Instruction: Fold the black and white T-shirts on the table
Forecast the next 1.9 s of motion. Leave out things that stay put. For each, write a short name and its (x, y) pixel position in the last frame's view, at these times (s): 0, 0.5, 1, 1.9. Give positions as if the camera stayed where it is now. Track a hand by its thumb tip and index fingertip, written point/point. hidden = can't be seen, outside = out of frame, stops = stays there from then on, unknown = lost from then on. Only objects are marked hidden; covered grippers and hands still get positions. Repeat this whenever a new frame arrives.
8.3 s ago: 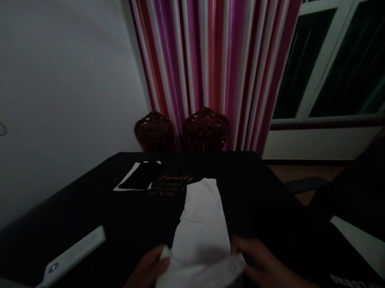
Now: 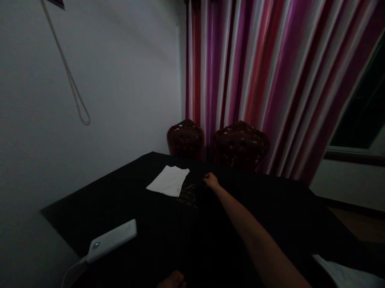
black T-shirt with logo: (214, 236) (218, 236) (220, 237) (218, 227)
right hand: (203, 176)/(205, 176) (215, 199)/(215, 194) (209, 211)/(214, 199) (217, 205)/(219, 195)

